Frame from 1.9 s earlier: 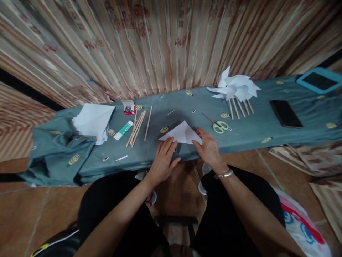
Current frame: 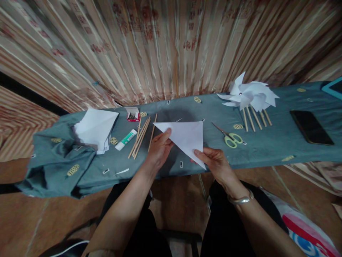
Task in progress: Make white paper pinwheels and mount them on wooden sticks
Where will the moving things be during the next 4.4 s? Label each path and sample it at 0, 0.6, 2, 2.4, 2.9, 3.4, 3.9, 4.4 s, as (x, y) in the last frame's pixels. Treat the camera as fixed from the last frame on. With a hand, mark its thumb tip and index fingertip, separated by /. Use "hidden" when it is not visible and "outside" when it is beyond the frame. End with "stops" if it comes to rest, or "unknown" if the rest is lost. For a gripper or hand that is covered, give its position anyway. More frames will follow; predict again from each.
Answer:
creased white paper sheet: (186, 138) (187, 140) (180, 138) (169, 124) (165, 115) (176, 131) (177, 140) (160, 114)
green-handled scissors: (229, 137) (229, 137) (227, 136) (221, 142) (188, 169) (199, 161) (186, 172) (200, 168)
left hand: (174, 128)/(176, 131) (169, 127)/(181, 133) (172, 129)/(169, 127) (159, 122)/(157, 120) (156, 118)/(155, 114) (169, 129)/(166, 128) (170, 138)/(167, 137) (153, 122)/(150, 119)
right hand: (192, 151)/(191, 160) (193, 158)/(193, 156) (230, 141)/(231, 137) (224, 149)/(221, 143) (190, 176)/(187, 166) (202, 164)/(196, 161) (188, 171)/(184, 178) (202, 174)/(191, 164)

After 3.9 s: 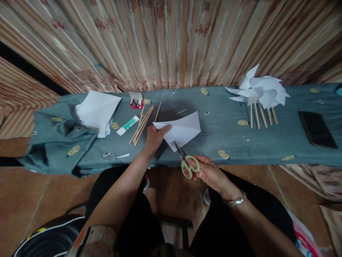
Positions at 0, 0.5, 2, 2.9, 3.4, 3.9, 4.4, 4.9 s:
creased white paper sheet: (179, 130) (165, 100) (193, 109) (190, 109) (189, 111) stops
green-handled scissors: (186, 161) (201, 157) (202, 149) (200, 150) stops
left hand: (172, 127)/(169, 127) (158, 108)/(154, 104) (179, 111)/(174, 111) (177, 111)/(174, 113) stops
right hand: (188, 160)/(183, 167) (203, 163)/(192, 154) (204, 159)/(194, 148) (202, 158)/(192, 148) (201, 160)/(191, 149) (196, 161)/(190, 149) stops

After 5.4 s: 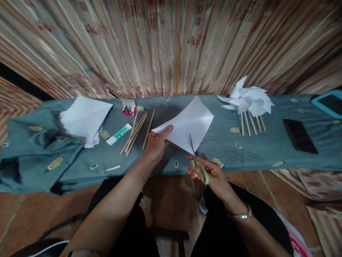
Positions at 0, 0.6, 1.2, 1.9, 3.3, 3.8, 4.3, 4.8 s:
creased white paper sheet: (188, 126) (187, 126) (190, 129) (192, 131) (192, 131) (191, 132) (174, 127) (194, 148)
green-handled scissors: (196, 160) (195, 160) (196, 158) (197, 158) (197, 157) (197, 158) (226, 154) (221, 146)
left hand: (177, 126)/(173, 127) (176, 126)/(172, 126) (178, 128)/(174, 129) (180, 131)/(176, 131) (181, 132)/(177, 132) (181, 132)/(176, 132) (164, 125)/(160, 121) (178, 135)/(181, 137)
right hand: (193, 168)/(186, 159) (191, 169)/(185, 161) (192, 165)/(190, 157) (193, 165)/(190, 161) (193, 163)/(190, 162) (194, 163)/(189, 157) (219, 162)/(215, 152) (208, 152)/(211, 146)

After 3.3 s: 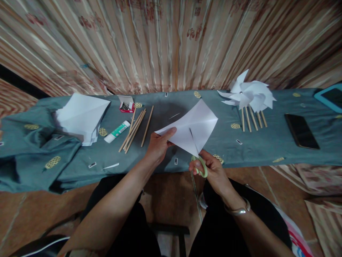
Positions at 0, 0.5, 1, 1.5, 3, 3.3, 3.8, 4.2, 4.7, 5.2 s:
creased white paper sheet: (191, 128) (190, 129) (172, 124) (193, 144) (179, 109) (182, 111) stops
green-handled scissors: (197, 154) (197, 154) (226, 150) (221, 143) (190, 161) (192, 157) stops
left hand: (179, 128)/(176, 129) (179, 129)/(175, 129) (162, 122)/(158, 117) (177, 131)/(180, 134) (176, 126)/(174, 129) (179, 129)/(177, 130) (180, 130)/(178, 132) stops
right hand: (192, 160)/(190, 159) (193, 160)/(188, 154) (219, 158)/(215, 149) (207, 149)/(210, 143) (184, 167)/(182, 163) stops

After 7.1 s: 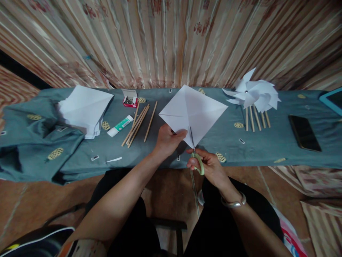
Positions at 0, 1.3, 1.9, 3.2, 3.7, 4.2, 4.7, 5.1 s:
creased white paper sheet: (191, 115) (192, 118) (194, 121) (193, 122) (187, 119) (191, 127) (199, 147) (209, 123)
green-handled scissors: (195, 152) (196, 151) (196, 150) (196, 150) (197, 154) (245, 138) (225, 140) (231, 138)
left hand: (186, 132)/(183, 134) (186, 135)/(185, 134) (188, 136)/(187, 135) (188, 138)/(188, 134) (184, 132)/(181, 126) (180, 142)/(181, 137) (190, 150)/(188, 147) (205, 140)/(201, 130)
right hand: (186, 161)/(185, 157) (188, 157)/(186, 156) (189, 156)/(186, 157) (187, 158)/(188, 160) (191, 165)/(188, 157) (244, 137)/(230, 135) (212, 145)/(213, 143) (218, 131)/(220, 130)

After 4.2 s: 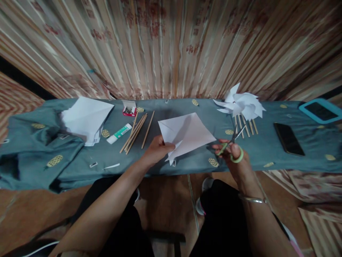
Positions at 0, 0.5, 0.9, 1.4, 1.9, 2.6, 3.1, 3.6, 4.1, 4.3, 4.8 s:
creased white paper sheet: (184, 134) (193, 153) (200, 130) (179, 123) (175, 120) (179, 122) (179, 122) (179, 121) (177, 122) (178, 122) (179, 125)
green-handled scissors: (232, 143) (216, 146) (221, 144) (208, 145) (195, 163) (194, 161) (194, 162) (193, 161) stops
left hand: (175, 148)/(176, 144) (185, 155)/(183, 153) (196, 146)/(194, 137) (170, 124)/(173, 124) (164, 122)/(167, 120) (169, 124)/(172, 123) (169, 125)/(173, 123) (168, 124)/(172, 122) (168, 124)/(172, 122) (168, 125)/(172, 124) (169, 126)/(172, 125)
right hand: (231, 143)/(220, 141) (204, 150)/(206, 149) (209, 137)/(211, 136) (206, 143)/(198, 145) (191, 169)/(185, 167) (191, 168)/(185, 167) (190, 169)/(185, 167) (188, 170)/(185, 167) stops

